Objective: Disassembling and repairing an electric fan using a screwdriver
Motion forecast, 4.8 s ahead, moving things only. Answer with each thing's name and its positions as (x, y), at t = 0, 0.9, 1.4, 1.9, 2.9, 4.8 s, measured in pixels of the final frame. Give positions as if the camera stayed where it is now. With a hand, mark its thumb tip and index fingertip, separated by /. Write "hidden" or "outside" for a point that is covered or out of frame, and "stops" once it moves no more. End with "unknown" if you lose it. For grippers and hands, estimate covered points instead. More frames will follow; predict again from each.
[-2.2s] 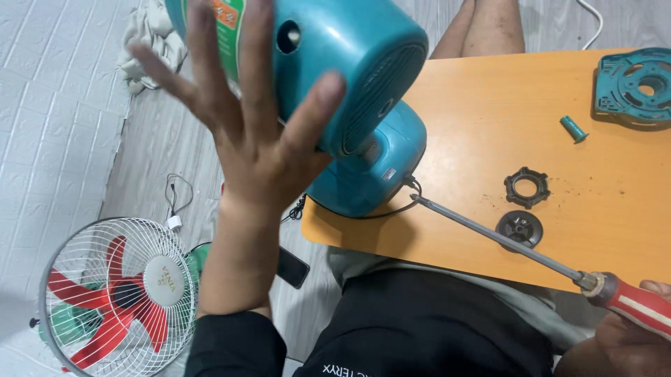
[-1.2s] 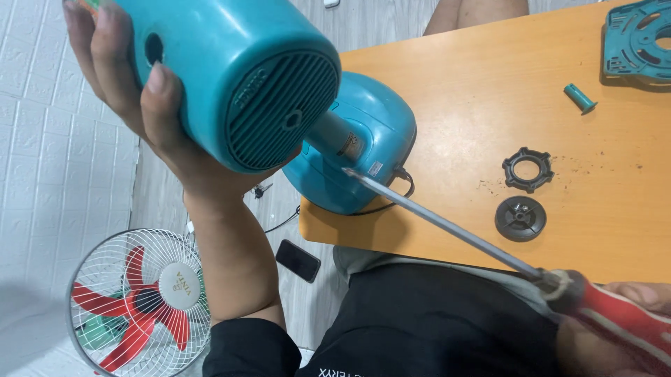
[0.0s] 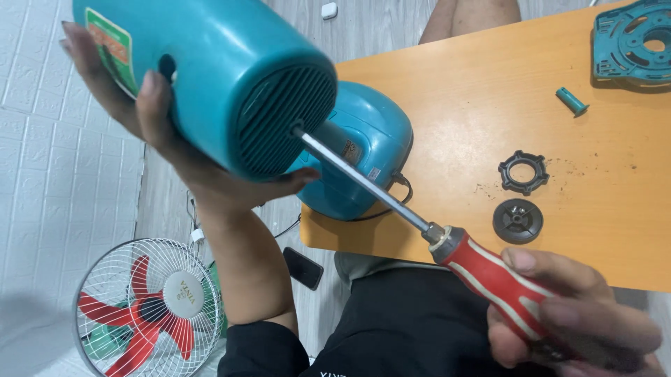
red and white handled screwdriver: (442, 239) (454, 204) (488, 187) (493, 198) (567, 177) outside
teal vented motor cover: (220, 79) (225, 76) (237, 75) (253, 69) (264, 64) (206, 73)
left hand: (330, 156)/(162, 92) (126, 92)/(97, 26) (129, 89)/(99, 25) (138, 90)/(99, 25) (310, 81)/(200, 88) (573, 94)/(583, 82)
right hand: (493, 341)/(580, 340) (557, 314)/(563, 270) (614, 275)/(620, 271) (601, 302)/(565, 258) (642, 237)/(631, 230) outside

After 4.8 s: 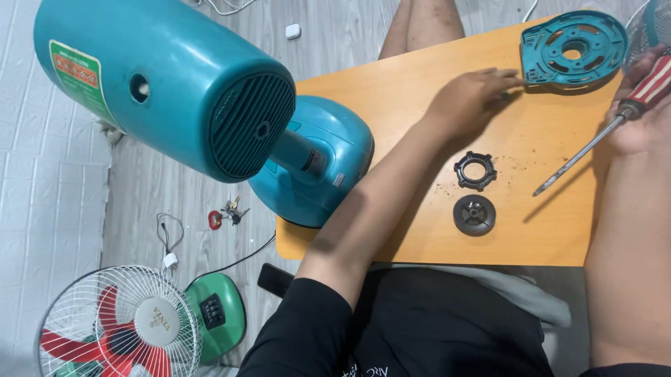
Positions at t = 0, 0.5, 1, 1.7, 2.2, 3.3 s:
red and white handled screwdriver: (627, 112) (571, 192) (532, 248) (438, 280) (404, 261) (409, 230)
teal vented motor cover: (173, 84) (173, 84) (187, 93) (144, 102) (155, 97) (175, 101)
left hand: (516, 94)/(523, 83) (383, 219)/(387, 241) (285, 101)/(206, 101) (260, 126)/(148, 132) (271, 119)/(168, 125) (100, 147)/(15, 33)

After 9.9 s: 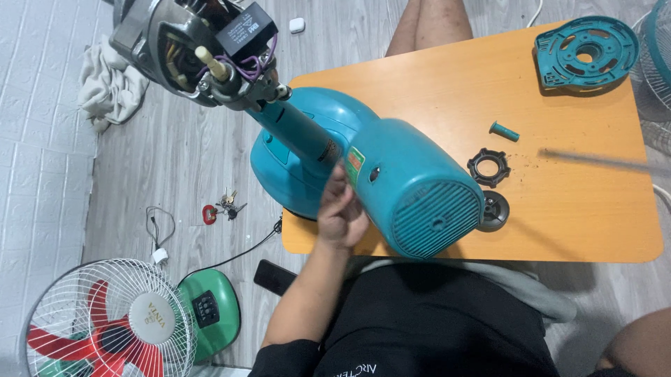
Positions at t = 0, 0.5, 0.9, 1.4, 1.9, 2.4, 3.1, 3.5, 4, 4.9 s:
red and white handled screwdriver: hidden (625, 163) (569, 165) (628, 158) stops
teal vented motor cover: (414, 186) (404, 113) (405, 153) (425, 150) (444, 155) (411, 187) (438, 124) (430, 97) (430, 90) (430, 90)
left hand: (350, 190)/(345, 158) (339, 134)/(329, 93) (342, 167)/(349, 121) (381, 201)/(367, 181) (417, 232)/(424, 203) (442, 211)/(440, 183) (435, 190)/(391, 137) (437, 188)/(399, 137) (437, 191)/(408, 138) (313, 114)/(277, 90)

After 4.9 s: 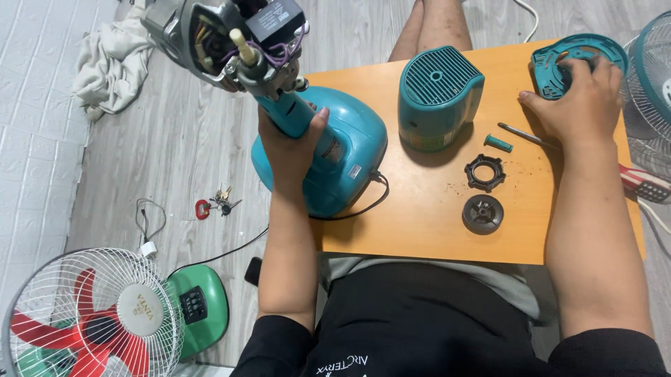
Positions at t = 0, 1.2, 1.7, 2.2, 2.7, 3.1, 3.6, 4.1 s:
teal fan body with base and motor: (320, 150) (212, 169) (244, 168) (256, 165) (259, 167) (261, 166) (259, 165) (261, 160)
teal slotted motor front plate: (578, 65) (579, 45) (535, 104) (515, 120) (402, 185) (399, 192) (394, 196) (395, 197)
left hand: (323, 115)/(290, 89) (285, 175)/(282, 156) (312, 178)/(313, 160) (320, 177)/(319, 164) (323, 175)/(323, 161) (347, 185)/(338, 155) (388, 235)/(364, 166) (384, 236)/(368, 170)
right hand: (524, 95)/(565, 67) (556, 98)/(565, 61) (581, 172)/(561, 122) (543, 109)/(544, 80) (397, 140)/(383, 138) (391, 160)/(379, 157) (386, 166)/(374, 162) (415, 213)/(408, 183)

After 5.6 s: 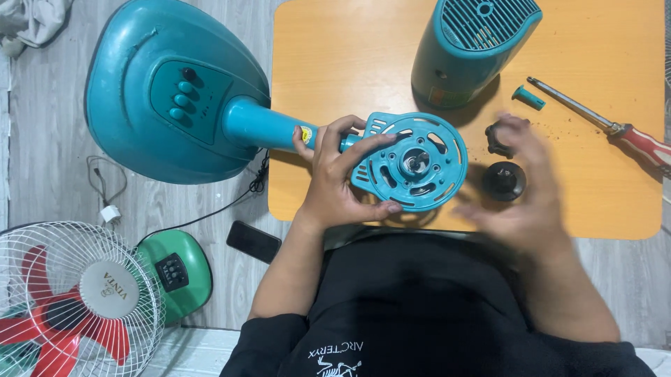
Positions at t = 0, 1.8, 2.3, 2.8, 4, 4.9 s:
red and white handled screwdriver: (618, 132) hidden hidden (553, 160) (489, 161) (483, 176)
teal slotted motor front plate: (412, 161) (414, 152) (418, 146) stops
left hand: (406, 209)/(393, 140) (390, 204)/(382, 109) (371, 189)/(375, 130) (374, 197)/(380, 145) (341, 135)/(349, 139) (346, 136)/(347, 142)

